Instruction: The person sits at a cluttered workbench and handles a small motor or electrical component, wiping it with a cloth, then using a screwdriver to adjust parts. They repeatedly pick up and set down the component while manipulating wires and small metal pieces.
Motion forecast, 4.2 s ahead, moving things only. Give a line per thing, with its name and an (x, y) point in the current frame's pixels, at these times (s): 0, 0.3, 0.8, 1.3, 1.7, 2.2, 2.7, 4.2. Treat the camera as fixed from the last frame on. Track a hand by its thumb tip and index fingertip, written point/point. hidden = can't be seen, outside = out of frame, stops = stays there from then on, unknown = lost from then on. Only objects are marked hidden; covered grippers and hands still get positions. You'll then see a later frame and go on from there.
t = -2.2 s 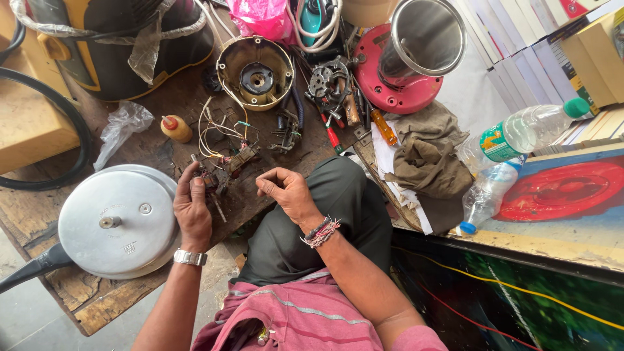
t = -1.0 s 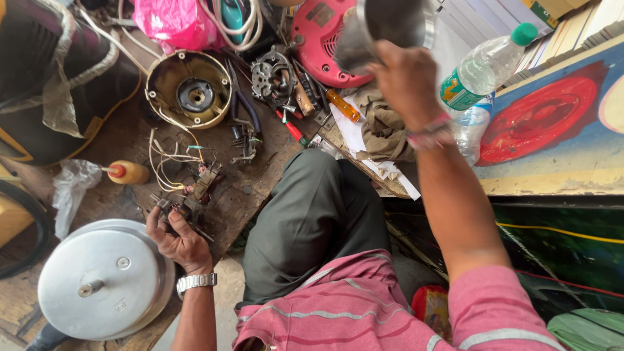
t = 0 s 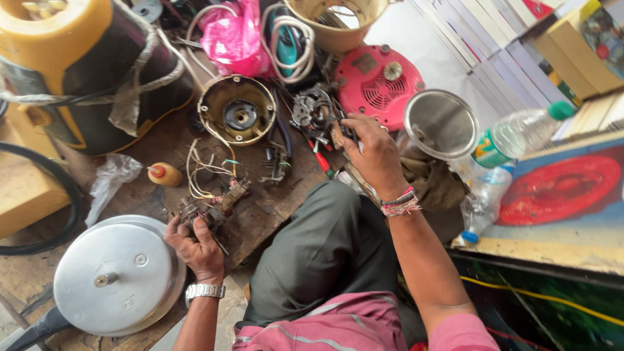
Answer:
steel mixer jar: (437, 127) (437, 127) (439, 126) (499, 101) (436, 127) stops
beige plastic mixer housing: (337, 18) (337, 18) (337, 18) (337, 18) (337, 18) (337, 18) (340, 17) (386, 53)
right hand: (342, 138)/(345, 120) (375, 130)/(396, 98) (407, 155)/(416, 147) (446, 135)/(462, 143) (406, 157)/(418, 148) (347, 129)/(355, 108) (338, 37)/(350, 24) (362, 101)/(357, 96)

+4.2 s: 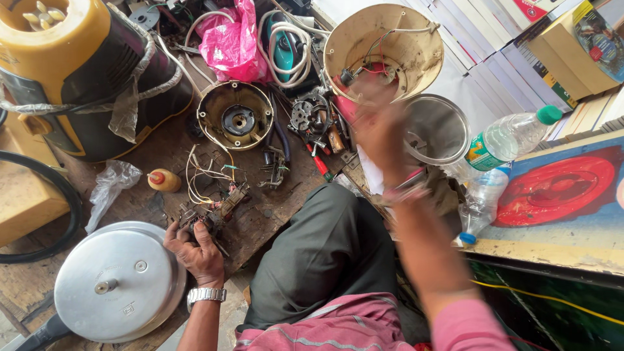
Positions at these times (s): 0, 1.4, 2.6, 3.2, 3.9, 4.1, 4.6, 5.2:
motor armature with shaft: (196, 220) (200, 223) hidden (196, 227) (230, 196) (231, 195) (241, 193) (179, 214)
motor stator with wires: (231, 201) (231, 201) (231, 201) (231, 201) (245, 207) (249, 210) (257, 222) (246, 228)
brown sandpaper piece: hidden hidden hidden (261, 170) (278, 164) (270, 175) (276, 162) (291, 116)
right hand: (360, 105)/(354, 101) (284, 50)/(313, 41) (308, 38)/(315, 27) (270, 154)/(276, 139) (280, 151)/(284, 136) (266, 160)/(270, 140) (283, 152)/(286, 145) (301, 111)/(296, 110)

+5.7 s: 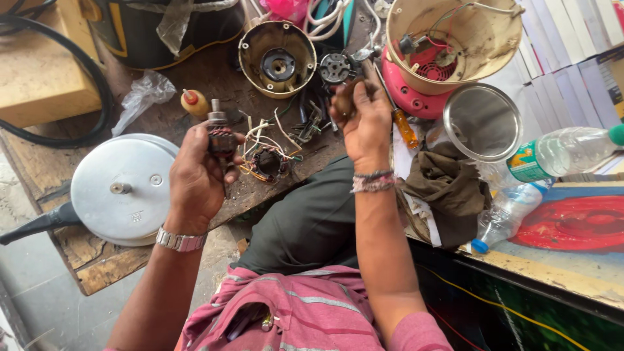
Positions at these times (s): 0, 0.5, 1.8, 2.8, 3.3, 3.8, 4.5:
motor armature with shaft: (220, 137) (269, 122) (287, 111) (287, 105) (273, 108) (271, 114) (265, 114)
brown sandpaper piece: (349, 98) (295, 141) (290, 141) (290, 134) (291, 131) (290, 134) (298, 119)
left hand: (196, 128)/(220, 120) (236, 103)/(276, 104) (263, 105)/(289, 108) (239, 97)/(282, 96) (243, 94)/(281, 94) (218, 81)/(280, 100) (218, 83)/(270, 107)
right hand: (357, 86)/(354, 80) (290, 130)/(290, 119) (281, 123)/(301, 117) (279, 114)/(297, 89) (281, 117)/(292, 91) (284, 120)/(290, 94) (313, 107)/(318, 102)

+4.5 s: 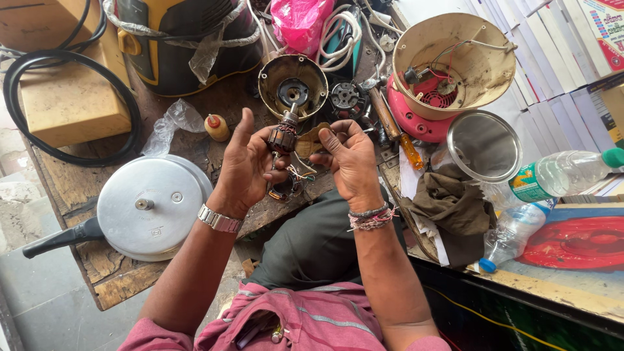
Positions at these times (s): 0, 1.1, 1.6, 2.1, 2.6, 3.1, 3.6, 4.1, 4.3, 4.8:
brown sandpaper piece: (312, 142) (310, 143) (304, 144) (301, 142) (301, 144) (292, 142) (295, 143) (297, 146) stops
left hand: (242, 110)/(287, 132) (240, 119)/(279, 132) (245, 120)/(286, 133) (271, 132)/(291, 141) (266, 130)/(289, 141) (258, 119)/(288, 141) (254, 121)/(285, 141) (263, 127)/(292, 144) (270, 133)/(287, 142) (262, 132)/(288, 137)
right hand: (326, 132)/(331, 127) (310, 144)/(310, 138) (292, 144)/(301, 137) (291, 139)/(299, 135) (290, 147)/(295, 140) (283, 146)/(298, 140) (284, 151)/(295, 141) (284, 151)/(293, 141) (285, 149)/(293, 140) (289, 149)/(296, 143)

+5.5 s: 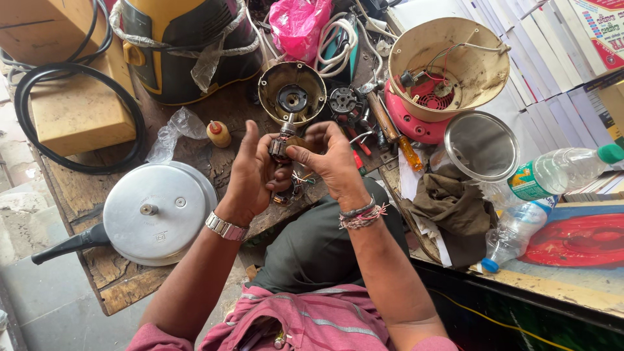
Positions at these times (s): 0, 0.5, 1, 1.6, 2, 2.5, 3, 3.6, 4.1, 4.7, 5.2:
motor armature with shaft: (283, 146) (288, 147) (298, 143) (297, 142) (292, 142) (283, 146) (282, 142) (276, 143) (285, 142) (284, 146) (294, 143)
brown sandpaper piece: (297, 145) (307, 151) (303, 148) (302, 147) (297, 147) (305, 149) (318, 147) (313, 149) (304, 150) (307, 142) (303, 150)
left hand: (245, 123)/(284, 140) (257, 128)/(297, 146) (268, 131)/(297, 146) (269, 128)/(296, 143) (256, 122)/(292, 144) (249, 122)/(286, 144) (261, 120)/(284, 135) (256, 125)/(289, 137) (267, 129)/(288, 148) (265, 128)/(292, 145) (275, 131)/(293, 148)
right hand: (293, 149)/(306, 135) (292, 154)/(284, 134) (291, 149)/(288, 135) (287, 146)/(287, 136) (284, 151)/(282, 137) (295, 154)/(289, 135) (306, 147)/(305, 138) (300, 148)/(302, 144) (291, 154)/(289, 140) (309, 146)/(314, 143) (292, 155)/(294, 135)

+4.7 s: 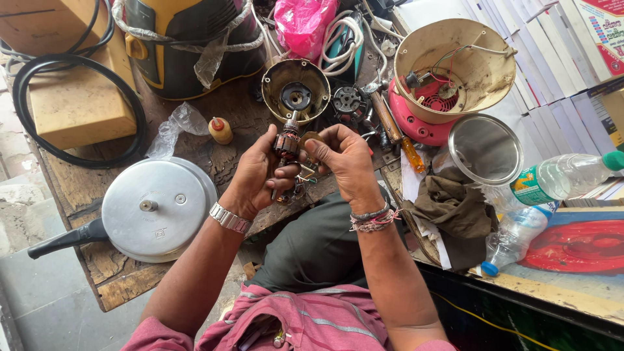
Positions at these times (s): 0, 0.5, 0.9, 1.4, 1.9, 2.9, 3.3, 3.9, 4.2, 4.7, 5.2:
motor armature with shaft: (287, 144) (298, 141) (300, 142) (294, 145) (293, 141) (288, 146) (286, 146) (281, 144) (248, 144) (265, 139) (270, 135)
brown sandpaper piece: (310, 140) (306, 149) (311, 152) (312, 150) (304, 147) (307, 150) (328, 148) (351, 139) (360, 152) (338, 156) (343, 159)
left hand: (269, 125)/(295, 143) (278, 129)/(297, 146) (282, 130)/(295, 146) (280, 129)/(294, 150) (275, 130)/(286, 151) (275, 129)/(297, 147) (271, 128)/(299, 142) (260, 125)/(290, 141) (256, 153)/(252, 143) (249, 138)/(262, 124) (265, 144)/(262, 125)
right hand: (312, 145)/(317, 142) (295, 153)/(297, 133) (296, 153)/(296, 133) (297, 155)/(292, 138) (287, 151)/(290, 138) (311, 148)/(313, 146) (331, 142)/(336, 138) (345, 140)/(347, 134) (355, 146)/(359, 145) (339, 152)/(341, 151) (341, 154)/(343, 151)

